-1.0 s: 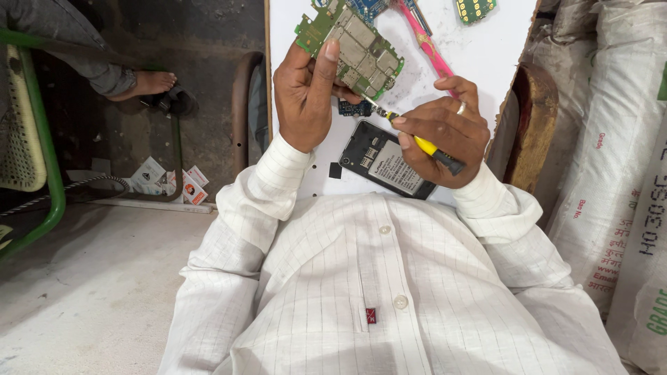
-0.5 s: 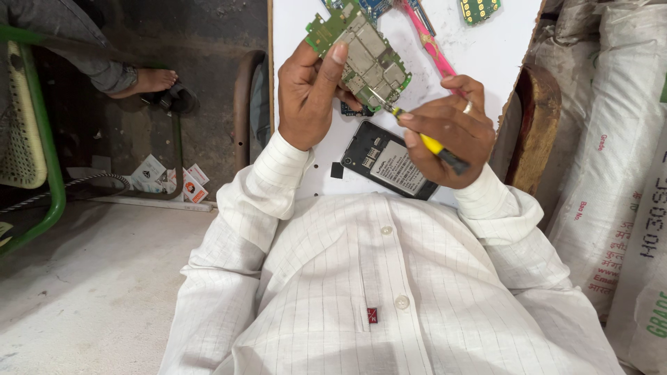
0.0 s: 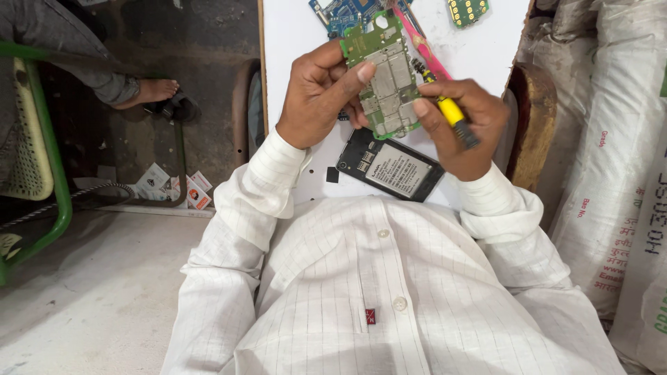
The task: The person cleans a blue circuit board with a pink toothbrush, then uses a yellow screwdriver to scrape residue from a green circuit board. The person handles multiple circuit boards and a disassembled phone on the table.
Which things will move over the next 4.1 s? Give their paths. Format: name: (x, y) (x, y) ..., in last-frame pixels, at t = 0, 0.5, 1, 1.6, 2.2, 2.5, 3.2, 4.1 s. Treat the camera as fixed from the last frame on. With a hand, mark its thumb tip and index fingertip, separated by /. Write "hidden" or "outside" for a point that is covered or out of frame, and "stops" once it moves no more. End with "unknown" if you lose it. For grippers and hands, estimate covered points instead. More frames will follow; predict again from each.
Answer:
green circuit board with metal shields: (382, 75) (399, 67) (397, 67) (384, 53) (389, 27) (387, 22) (397, 12) (397, 26)
yellow screwdriver: (444, 102) (462, 99) (456, 102) (461, 287) (255, 308) (447, 327) (503, 62) (500, 23)
left hand: (365, 70)/(379, 52) (378, 97)/(378, 38) (382, 96)/(378, 40) (368, 80)/(362, 34) (374, 54)/(367, 6) (370, 47)/outside (383, 47)/outside (411, 68)/outside
right hand: (419, 98)/(424, 92) (438, 93)/(444, 88) (430, 100)/(439, 93) (467, 289)/(470, 270) (550, 309)/(546, 300) (485, 324)/(461, 323) (484, 65)/(478, 48) (475, 24)/(472, 7)

